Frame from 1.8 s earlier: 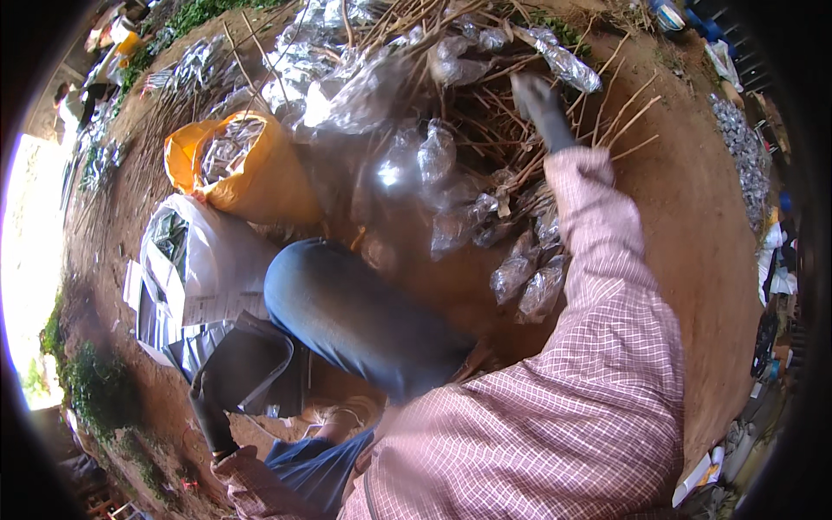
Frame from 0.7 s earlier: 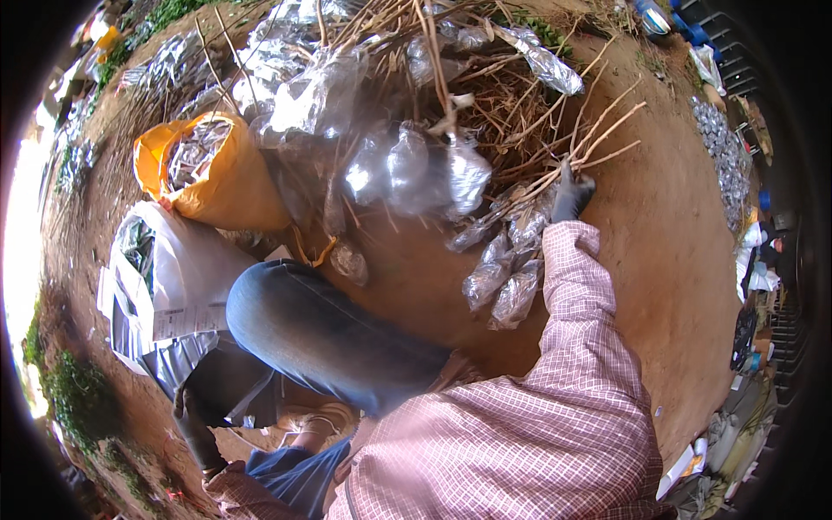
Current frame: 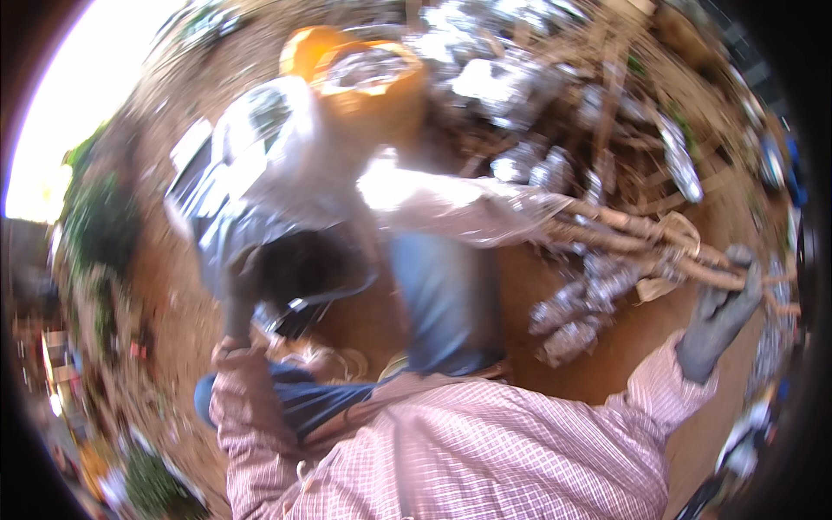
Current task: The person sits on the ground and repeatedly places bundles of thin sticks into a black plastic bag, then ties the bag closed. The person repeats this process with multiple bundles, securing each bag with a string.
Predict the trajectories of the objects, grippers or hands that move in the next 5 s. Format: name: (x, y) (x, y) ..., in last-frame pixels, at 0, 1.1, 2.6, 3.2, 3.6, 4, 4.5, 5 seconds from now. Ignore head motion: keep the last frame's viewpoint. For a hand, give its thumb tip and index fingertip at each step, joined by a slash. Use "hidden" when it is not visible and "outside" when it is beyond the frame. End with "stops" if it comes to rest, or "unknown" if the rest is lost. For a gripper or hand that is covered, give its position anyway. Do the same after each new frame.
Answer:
black plastic mailer bag: (279, 260) (260, 265) (240, 239) (227, 246) (228, 239) (254, 264) (237, 248) (259, 255)
branched sapling with plastic-wrapped roots: (559, 218) (379, 239) (326, 168) (325, 180) (323, 186) (307, 269) (327, 295) hidden
orange-handled pruning shears: hidden hidden (478, 157) (482, 116) (469, 133) (439, 128) hidden hidden
left hand: (260, 254)/(261, 242) (363, 252)/(355, 228) (318, 185)/(317, 174) (304, 200)/(312, 183) (309, 204)/(313, 188) (299, 266)/(306, 255) (313, 286)/(303, 262) (327, 321)/(316, 306)
right hand: (743, 275)/(730, 251) (516, 254)/(507, 247) (462, 172)/(466, 150) (472, 122)/(469, 88) (452, 144)/(461, 134) (435, 139)/(426, 134) (398, 300)/(387, 307) (311, 288)/(305, 282)

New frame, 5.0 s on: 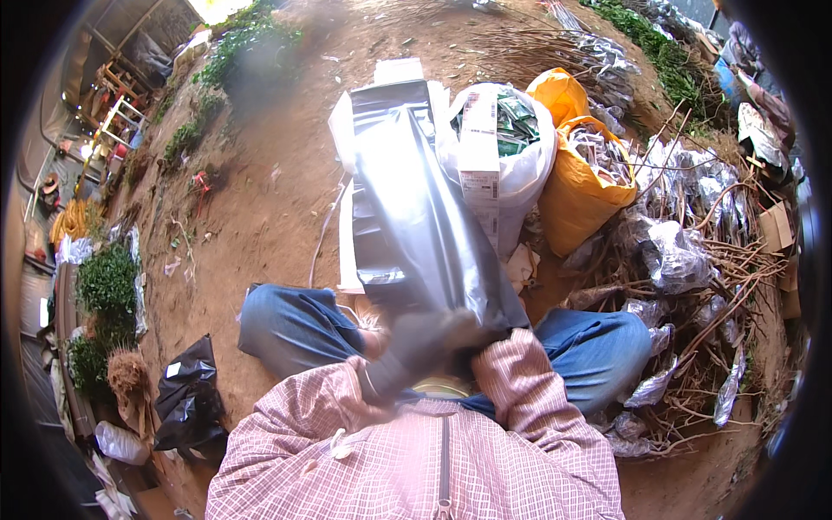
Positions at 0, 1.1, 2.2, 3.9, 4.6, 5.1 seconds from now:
black plastic mailer bag: (422, 221) (404, 236) (452, 277) (410, 241) (410, 241) (401, 261)
white printed shipping label: (481, 214) (481, 214) (481, 214) (490, 198) (494, 213) (443, 329)
long strip of shipping labels: (480, 149) (480, 149) (480, 149) (485, 145) (490, 166) (477, 162)
left hand: (463, 330)/(469, 313) (364, 287)/(372, 281) (372, 378)/(358, 325) (475, 192)/(473, 197) (480, 195)/(484, 192) (391, 263)/(388, 279)
right hand: (445, 284)/(437, 272) (561, 321)/(561, 309) (566, 360)/(569, 343) (500, 188)/(503, 177) (517, 250)/(517, 237) (442, 307)/(424, 295)

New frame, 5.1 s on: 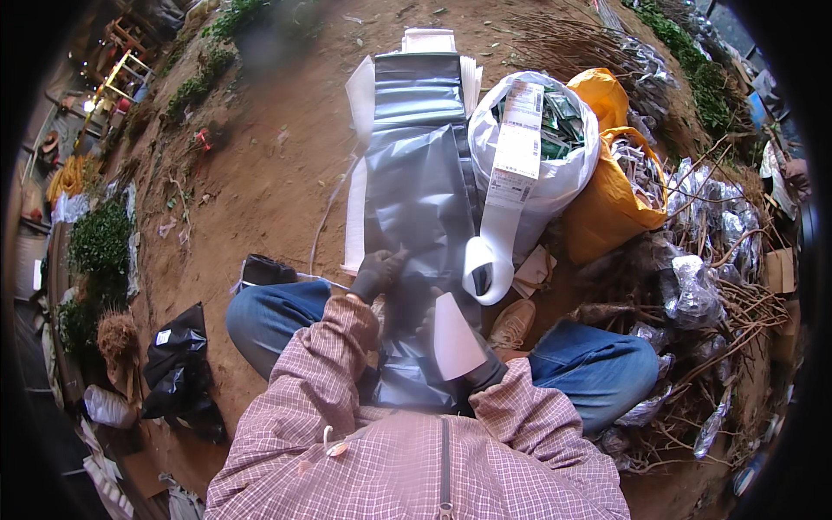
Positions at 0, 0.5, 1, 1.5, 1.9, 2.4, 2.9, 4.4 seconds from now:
black plastic mailer bag: (416, 253) (391, 241) (383, 240) (190, 242) (145, 418) (179, 382) stops
black plastic mailer bag: (416, 101) (416, 101) (416, 101) (416, 101) (416, 101) (416, 101) (426, 167) (421, 162)
white printed shipping label: (456, 337) (410, 245) (410, 258) (237, 199) (135, 414) hidden hidden hidden
left hand: (402, 250)/(397, 266) (371, 226)/(407, 230) (367, 255)/(408, 229) (349, 401)/(339, 348) (163, 416)/(166, 416) (364, 232)/(365, 220) (417, 263)/(421, 248) (411, 194)/(418, 191)
right hand: (458, 312)/(438, 295) (426, 246)/(460, 189) (428, 349)/(451, 300) (278, 297)/(279, 270) (336, 302)/(306, 281) (593, 197)/(589, 185) (628, 171)/(632, 160) (443, 250)/(446, 240)

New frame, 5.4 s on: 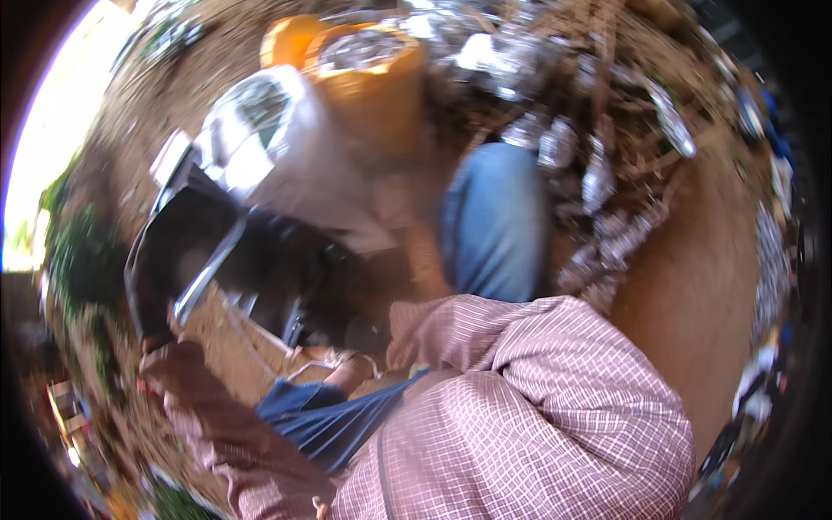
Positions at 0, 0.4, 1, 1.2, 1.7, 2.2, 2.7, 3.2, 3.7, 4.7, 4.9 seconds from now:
black plastic mailer bag: (266, 266) (298, 275) (316, 273) (293, 256) (273, 303) (269, 317) (267, 311) (297, 232) (394, 258) (331, 171) (306, 143)
three-pronged sapling with plastic-wrapped roots: hidden (638, 234) (652, 229) (570, 242) (393, 253) (401, 252) (440, 221) (429, 167) (419, 141) (400, 96) (411, 96)
left hand: (157, 245)/(162, 233) (220, 266)/(222, 253) (252, 267)/(253, 257) (296, 274)/(297, 261) (345, 269)/(352, 260) (347, 263)/(353, 250) (431, 229)/(457, 214) (405, 223)/(390, 103) (403, 176)/(395, 120) (395, 131)/(376, 77) (414, 129)/(400, 74)
right hand: (301, 289)/(298, 280) (623, 229)/(636, 232) (644, 245)/(633, 236) (535, 270)/(521, 252) (407, 334)/(387, 307) (608, 261)/(607, 242) (540, 275)/(556, 249) (481, 205)/(472, 188) (496, 132)/(486, 112) (350, 138)/(355, 127) (362, 162)/(368, 156)

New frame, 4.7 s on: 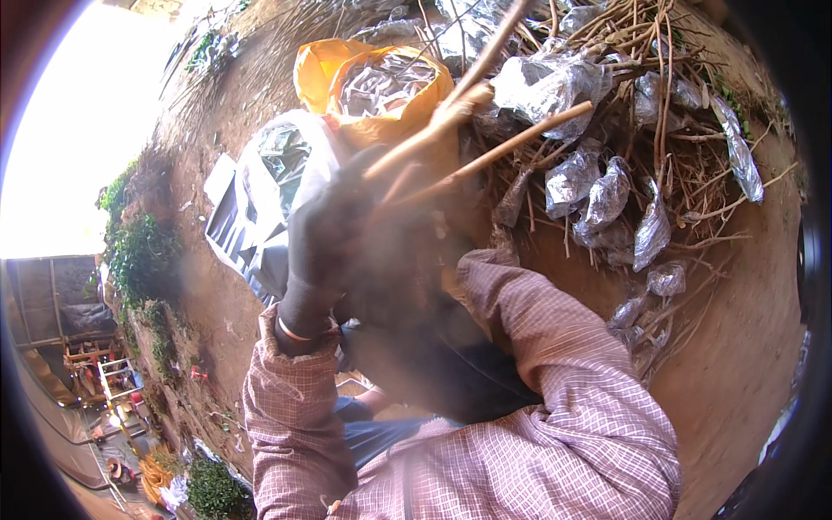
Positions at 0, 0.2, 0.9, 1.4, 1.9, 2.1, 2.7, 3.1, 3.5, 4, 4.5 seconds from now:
black plastic mailer bag: (312, 292) (290, 266) (295, 274) (311, 293) (301, 305) (298, 301) (294, 338) (299, 316) (301, 322) (313, 323) (319, 318)
three-pronged sapling with plastic-wrapped roots: (397, 175) (409, 174) (418, 158) (433, 182) (438, 211) (436, 213) (416, 312) (440, 361) (438, 360) (417, 355) hidden
orange-handled pruning shears: hidden hidden (531, 288) (556, 193) (569, 189) (572, 180) (543, 261) hidden hidden hidden hidden
left hand: (393, 218)/(366, 157) (415, 213)/(394, 148) (417, 205)/(393, 176) (431, 218)/(396, 206) (432, 246)/(426, 231) (427, 245)/(424, 229) (384, 336)/(396, 310) (413, 358)/(423, 347) (417, 359)/(388, 337) (432, 396)/(432, 388) (443, 403)/(441, 389)
right hand: (378, 186)/(386, 169) (398, 200)/(406, 191) (545, 269)/(533, 257) (542, 205)/(543, 190) (558, 186)/(558, 156) (558, 186)/(562, 161) (536, 244)/(540, 240) (462, 369)/(454, 326) (461, 374)/(461, 369) (416, 365)/(413, 368) (403, 333)/(393, 328)

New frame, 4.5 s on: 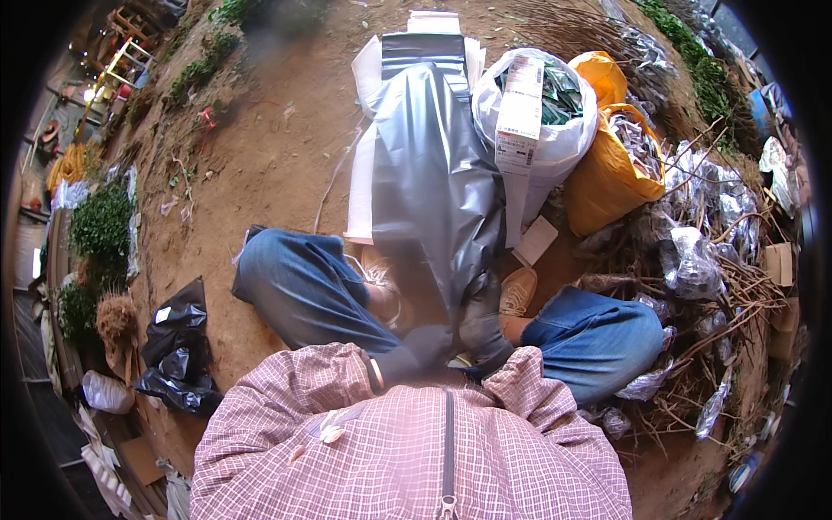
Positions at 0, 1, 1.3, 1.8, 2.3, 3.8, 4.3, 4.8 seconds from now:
black plastic mailer bag: (429, 195) (417, 192) (492, 114) (545, 206) (532, 223) (540, 244) (517, 237) (527, 257)
left hand: (453, 356)/(460, 344) (377, 304)/(380, 269) (415, 223)/(298, 96) (470, 201)/(470, 160) (443, 284)/(434, 214) (531, 359)/(529, 329) (509, 354)/(524, 326) (490, 357)/(506, 341)
right hand: (470, 275)/(465, 265) (496, 250)/(490, 235) (524, 217)/(529, 204) (613, 276)/(630, 269) (577, 323)/(589, 325) (675, 346)/(685, 338) (545, 371)/(548, 344) (730, 401)/(736, 403)

